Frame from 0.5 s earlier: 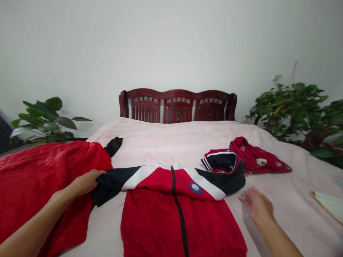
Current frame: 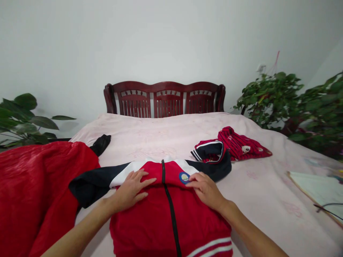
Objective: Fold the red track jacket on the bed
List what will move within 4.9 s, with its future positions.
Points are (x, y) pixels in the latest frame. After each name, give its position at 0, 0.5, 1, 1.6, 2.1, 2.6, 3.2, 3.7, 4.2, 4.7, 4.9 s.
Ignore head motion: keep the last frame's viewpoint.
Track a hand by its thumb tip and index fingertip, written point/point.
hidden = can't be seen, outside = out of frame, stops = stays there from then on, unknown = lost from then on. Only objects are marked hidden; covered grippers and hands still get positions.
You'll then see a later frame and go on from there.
red track jacket with navy sleeves: (170, 203) (171, 209) (170, 205) (167, 193) (167, 188) (158, 196) (160, 194) (161, 183) (160, 187) (161, 190) (161, 190)
left hand: (146, 192)/(156, 180) (144, 198)/(153, 190) (139, 177)/(143, 173) (128, 153)/(127, 152) (126, 196)/(123, 182) (111, 209)/(113, 195) (139, 195)/(140, 180) (135, 194)/(136, 184) (149, 150)/(140, 142) (169, 151)/(162, 152) (171, 154)/(164, 153)
right hand: (196, 187)/(185, 187) (199, 194)/(187, 193) (198, 171)/(190, 170) (184, 148)/(183, 147) (196, 176)/(194, 170) (207, 196)/(203, 184) (174, 197)/(170, 183) (176, 153)/(176, 151) (180, 183)/(178, 187) (183, 209)/(180, 209) (180, 211)/(178, 210)

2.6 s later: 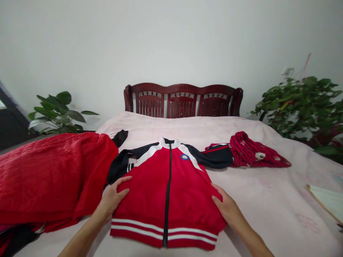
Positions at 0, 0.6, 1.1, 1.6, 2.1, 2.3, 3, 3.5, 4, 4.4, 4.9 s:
red track jacket with navy sleeves: (169, 187) (170, 187) (171, 178) (170, 180) (171, 183) (171, 184) (171, 191) (170, 196) (170, 192) (170, 190) (171, 181)
left hand: (130, 190)/(132, 180) (152, 184)/(153, 172) (148, 183)/(149, 175) (162, 147)/(154, 138) (180, 150)/(174, 151) (182, 153)/(175, 152) (164, 156)/(161, 157) (151, 160)/(153, 155) (150, 152)/(154, 147) (158, 155)/(162, 156) (156, 143)/(155, 134)
right hand: (214, 195)/(211, 184) (183, 191)/(180, 178) (187, 153)/(187, 150) (190, 178)/(187, 182) (191, 202)/(187, 202) (187, 204)/(185, 202) (185, 157)/(187, 160) (188, 164)/(187, 161) unknown

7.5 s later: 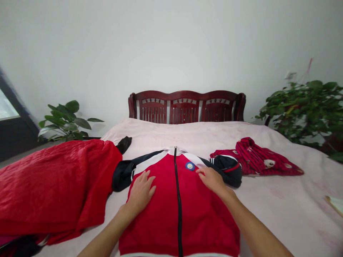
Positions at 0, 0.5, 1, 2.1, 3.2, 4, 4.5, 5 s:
red track jacket with navy sleeves: (178, 196) (176, 182) (178, 183) (176, 187) (177, 185) (178, 193) (179, 197) (178, 194)
left hand: (152, 188)/(154, 179) (162, 191)/(164, 181) (161, 192)/(164, 182) (129, 178)/(137, 175) (153, 154)/(154, 155) unknown
right hand: (202, 173)/(197, 172) (176, 151)/(176, 146) (175, 156)/(172, 154) (177, 163)/(175, 158) (179, 165)/(176, 165) (188, 163)/(187, 170) (181, 169)/(180, 174) (186, 157)/(186, 155)

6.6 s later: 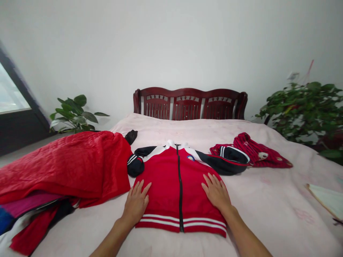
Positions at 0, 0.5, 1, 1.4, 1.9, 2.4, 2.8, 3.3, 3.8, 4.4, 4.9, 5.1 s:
left hand: (145, 195)/(150, 183) (145, 195)/(146, 184) (145, 194)/(146, 185) (145, 194)/(145, 185) (143, 198)/(145, 189) (141, 202)/(145, 193) (139, 204)/(143, 195) (135, 199)/(139, 193) (132, 164)/(133, 158) (100, 170)/(101, 172) (128, 175)/(130, 172) (128, 193)/(126, 191)
right hand: (204, 185)/(204, 175) (212, 183)/(208, 179) (224, 187)/(225, 175) (223, 185)/(228, 175) (222, 184)/(223, 178) (223, 185)/(222, 184) (222, 186)/(221, 185) (223, 189)/(220, 185) (219, 188)/(216, 185) (219, 189)/(216, 186) (140, 187)/(135, 166) (151, 151)/(148, 147)

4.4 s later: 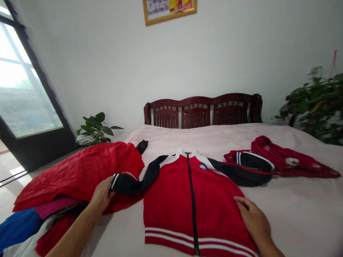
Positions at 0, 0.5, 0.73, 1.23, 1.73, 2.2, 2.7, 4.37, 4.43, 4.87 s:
red track jacket with navy sleeves: (192, 196) (193, 194) (191, 192) (191, 184) (204, 178) (204, 181) (204, 186) (196, 193) (197, 190) (193, 192)
left hand: (113, 177)/(114, 179) (138, 181)/(139, 179) (138, 201)/(136, 200) (155, 208)/(158, 188) (201, 207)/(205, 205) (181, 156)/(183, 158) (181, 162)/(181, 160) (181, 157)/(178, 152) (179, 156)/(175, 152) (167, 179)/(163, 170)
right hand: (239, 201)/(235, 198) (149, 195)/(144, 173) (159, 158)/(156, 154) (196, 119)/(195, 118) (212, 107)/(208, 106) (202, 197)/(190, 190) (208, 215)/(199, 207) unknown

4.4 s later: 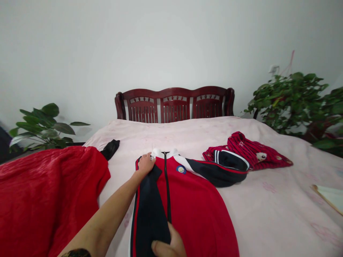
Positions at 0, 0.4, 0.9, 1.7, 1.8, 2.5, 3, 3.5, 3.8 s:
red track jacket with navy sleeves: (174, 201) (170, 203) (168, 204) (172, 210) (171, 207) (168, 192) (169, 199) (168, 208) (168, 209)
left hand: (155, 159)/(151, 154) (137, 193)/(135, 179) (104, 179)/(107, 170) (109, 219)/(115, 206) (119, 196)/(119, 191) (126, 154)/(125, 154) (152, 199)/(153, 184) outside/(137, 256) outside
right hand: (153, 244)/(154, 221) outside/(116, 241) unknown

